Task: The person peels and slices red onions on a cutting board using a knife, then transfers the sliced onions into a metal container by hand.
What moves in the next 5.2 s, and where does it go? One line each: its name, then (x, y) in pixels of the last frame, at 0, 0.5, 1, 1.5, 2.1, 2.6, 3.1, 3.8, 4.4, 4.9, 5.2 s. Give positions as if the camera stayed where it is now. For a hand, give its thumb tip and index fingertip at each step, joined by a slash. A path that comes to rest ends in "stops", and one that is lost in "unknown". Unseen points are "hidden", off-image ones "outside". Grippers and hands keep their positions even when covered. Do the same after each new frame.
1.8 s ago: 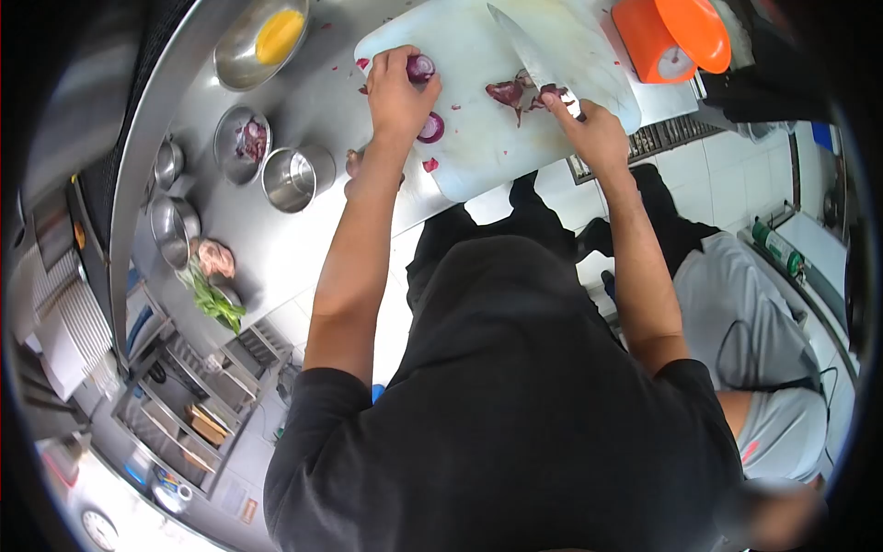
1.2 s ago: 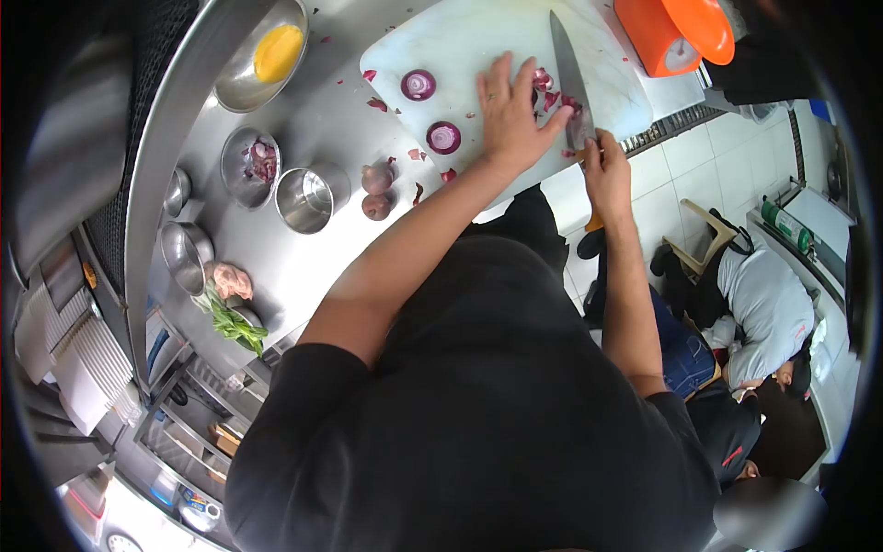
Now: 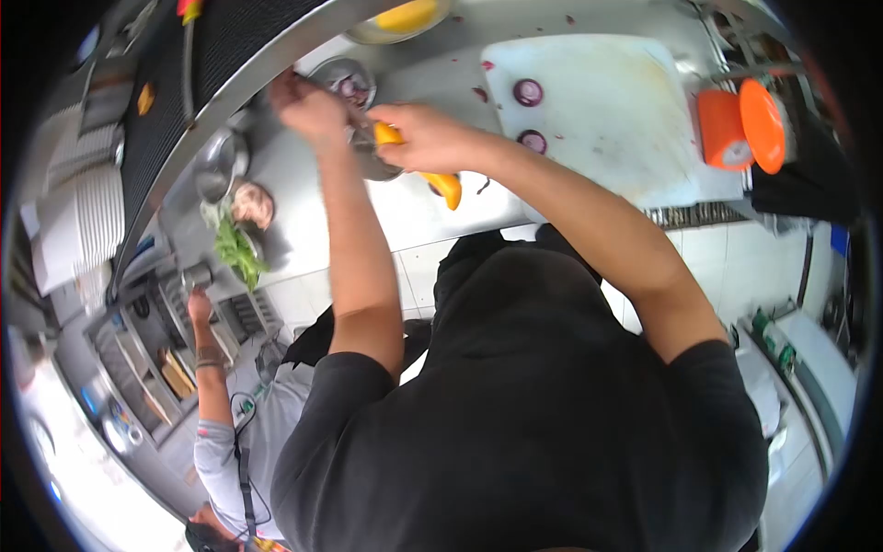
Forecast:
yellow-handled chef's knife: (375, 131) (647, 135) (659, 169) (658, 170) (514, 184) (631, 223) (656, 147) (706, 251) (678, 228) (649, 191) (646, 182)
peeled red onion: (527, 92) (527, 92) (534, 95) (523, 122) (454, 38) (490, 52) hidden hidden (554, 101) stops
peeled red onion: (531, 142) (531, 142) (531, 142) (532, 152) (482, 72) (514, 83) (540, 65) (576, 124) stops
red onion with skin: (443, 187) (443, 187) (443, 187) (443, 187) (443, 187) (443, 187) (443, 187) (443, 187) (443, 187) (453, 191) (468, 186)
pile of red onion peels: (292, 88) (339, 89) (343, 98) stops
left hand: (296, 77)/(292, 63) (353, 83)/(342, 75) (555, 156)/(565, 103) (549, 157)/(542, 135) (514, 69)/(496, 54) (546, 85)/(526, 69) (572, 70)/(541, 51) (593, 136)/(579, 107) (531, 153)/(511, 116) (467, 207)/(446, 191) (486, 201)/(466, 173)
right hand: (382, 152)/(373, 131) (656, 206)/(663, 178) (663, 233)/(667, 207) (646, 234)/(660, 209) (553, 237)/(541, 207) (629, 301)/(636, 274) (663, 211)/(663, 183) (705, 299)/(708, 296) (671, 288)/(678, 294) (655, 245)/(661, 247) (655, 233)/(662, 236)

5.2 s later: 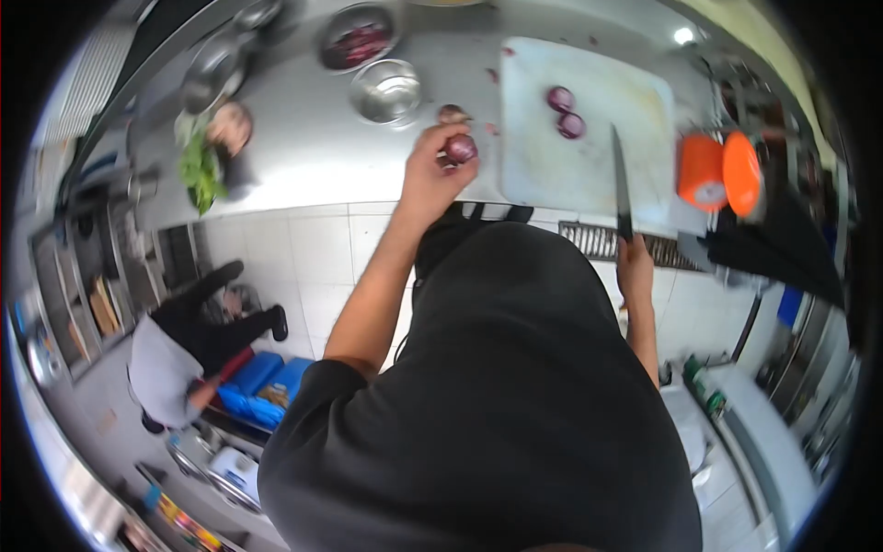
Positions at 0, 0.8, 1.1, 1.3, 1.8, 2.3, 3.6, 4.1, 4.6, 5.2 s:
yellow-handled chef's knife: (622, 193) (627, 195) (632, 192) (625, 192) (620, 194) (621, 183) (608, 161) (612, 159) (625, 164) (618, 170)
red onion with skin: (459, 148) (609, 166) (606, 167) (605, 166) (602, 164) (601, 164) (596, 160) (601, 164) (597, 168) (597, 171)
left hand: (477, 162)/(465, 130) (622, 175)/(621, 154) (613, 179)/(621, 166) (612, 180)/(621, 163) (608, 179)/(618, 159) (608, 177)/(618, 158) (612, 180)/(610, 149) (611, 185)/(616, 153) (605, 185)/(613, 159) (601, 185)/(611, 166)
right hand: (621, 241)/(627, 246) (620, 250)/(628, 250) (627, 252)/(633, 251) (625, 256)/(631, 251) (624, 271)/(628, 262) (625, 255)/(629, 248) (606, 215)/(614, 211) (611, 211)/(619, 210) (626, 224)/(631, 224) (621, 233)/(626, 232)

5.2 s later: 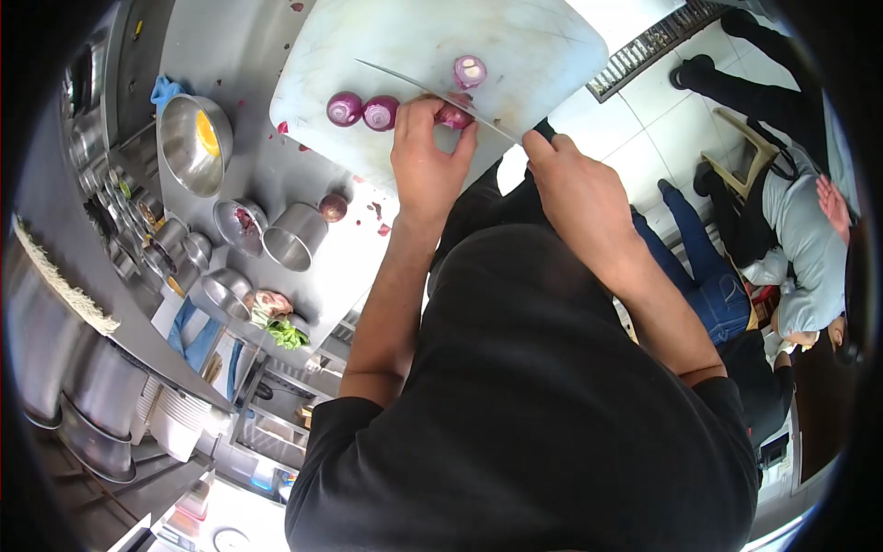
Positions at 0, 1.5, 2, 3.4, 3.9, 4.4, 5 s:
yellow-handled chef's knife: (455, 103) (454, 78) (475, 88) (507, 88) (508, 85) (516, 75) (503, 78)
red onion with skin: (454, 112) (434, 121) (445, 123) (477, 140) (490, 144) (479, 132) (480, 138)
left hand: (470, 126)/(448, 105) (411, 135)/(428, 99) (417, 129)/(442, 111) (449, 145)/(479, 117) (466, 150)/(484, 115) (434, 135)/(482, 128) (441, 144)/(487, 135)
right hand: (538, 167)/(544, 158) (520, 127)/(535, 130) (536, 146)/(559, 151) (499, 157)/(551, 156) (504, 157)/(531, 153) (504, 162)/(552, 145) (493, 163)/(554, 150)

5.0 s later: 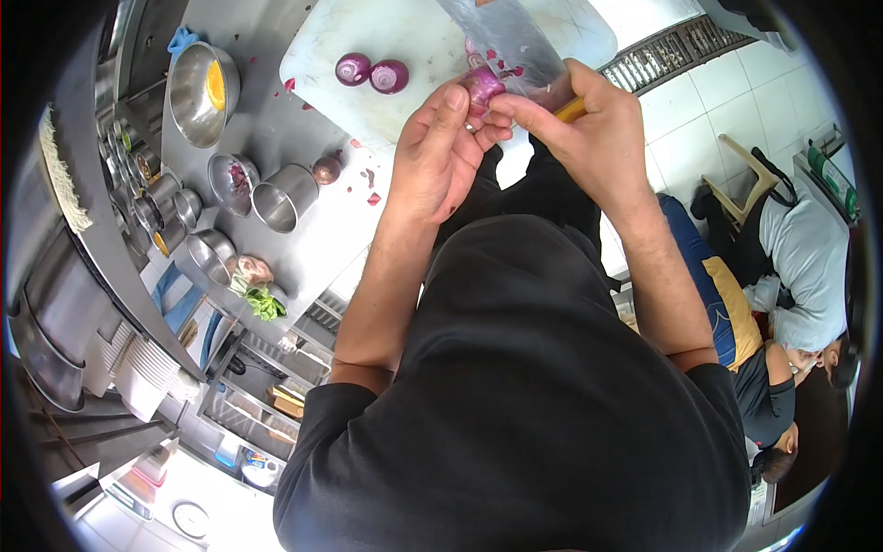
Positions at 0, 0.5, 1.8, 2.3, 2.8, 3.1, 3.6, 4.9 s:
yellow-handled chef's knife: (510, 39) (498, 47) (483, 48) (496, 42) (504, 41) (514, 54) (510, 49) (478, 55)
red onion with skin: (481, 91) (476, 99) (466, 94) (467, 90) (482, 98) (480, 95) (480, 96) (451, 105)
left hand: (442, 90)/(489, 91) (450, 98)/(486, 90) (419, 91)/(467, 87) (423, 91)/(474, 86) (446, 99)/(489, 91) (449, 95)/(480, 83) (455, 103)/(466, 75) (470, 130)/(428, 82)
right hand: (491, 114)/(555, 115) (495, 109)/(516, 108) (496, 114)/(553, 132) (500, 107)/(553, 123) (509, 101)/(540, 105) (504, 119)/(548, 144) (508, 113)/(553, 127) (499, 124)/(543, 127)

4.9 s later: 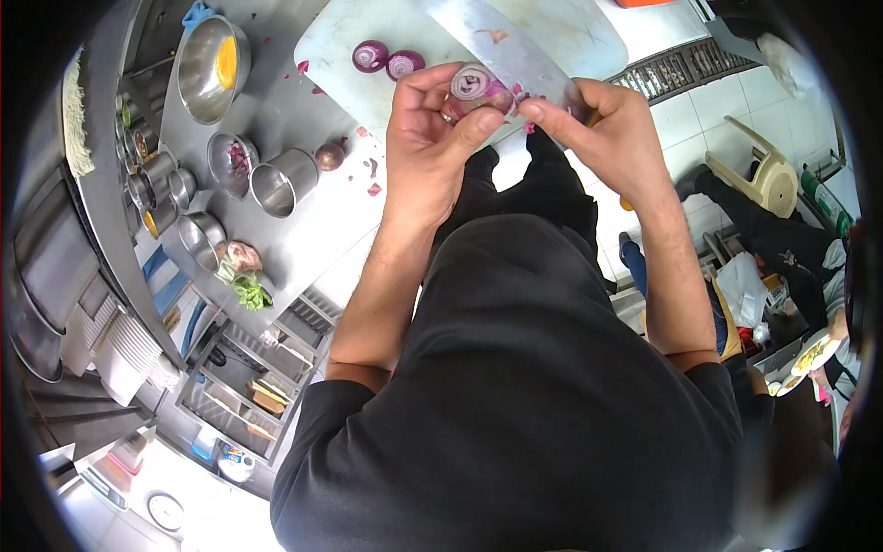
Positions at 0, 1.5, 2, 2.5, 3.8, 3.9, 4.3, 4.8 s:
yellow-handled chef's knife: (505, 50) (465, 18) (453, 10) (447, 15) (484, 52) (503, 43) (497, 43) (478, 53)
red onion with skin: (477, 92) (433, 56) (416, 48) (421, 58) (455, 95) (463, 88) (463, 92) (454, 98)
left hand: (494, 117)/(456, 68) (408, 71)/(416, 35) (407, 66)/(401, 23) (420, 82)/(402, 32) (437, 112)/(433, 69) (440, 113)/(436, 69) (454, 121)/(433, 73) (462, 127)/(427, 79)
right hand: (521, 116)/(558, 125) (481, 80)/(543, 97) (470, 75)/(532, 91) (463, 83)/(524, 90) (495, 126)/(562, 142) (502, 118)/(567, 137) (502, 121)/(568, 137) (493, 134)/(566, 139)

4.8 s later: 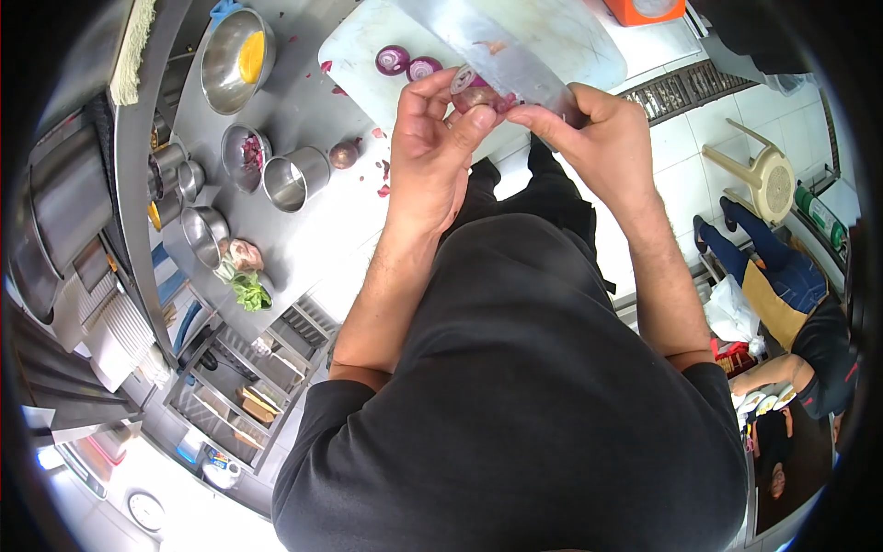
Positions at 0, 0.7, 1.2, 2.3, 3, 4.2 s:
yellow-handled chef's knife: (499, 55) (497, 44) (514, 39) (467, 64) (486, 54) (462, 52)
red onion with skin: (477, 91) (470, 91) (458, 86) (459, 104) (444, 87) (435, 92)
left hand: (484, 115)/(454, 74) (487, 120)/(450, 66) (465, 111)/(437, 59) (477, 125)/(447, 74) (424, 107)/(439, 72) (442, 113)/(419, 69)
right hand: (510, 123)/(573, 135) (504, 97)/(552, 125) (517, 94)/(571, 129) (499, 135)/(551, 152) (508, 122)/(564, 137) (482, 118)/(548, 129)

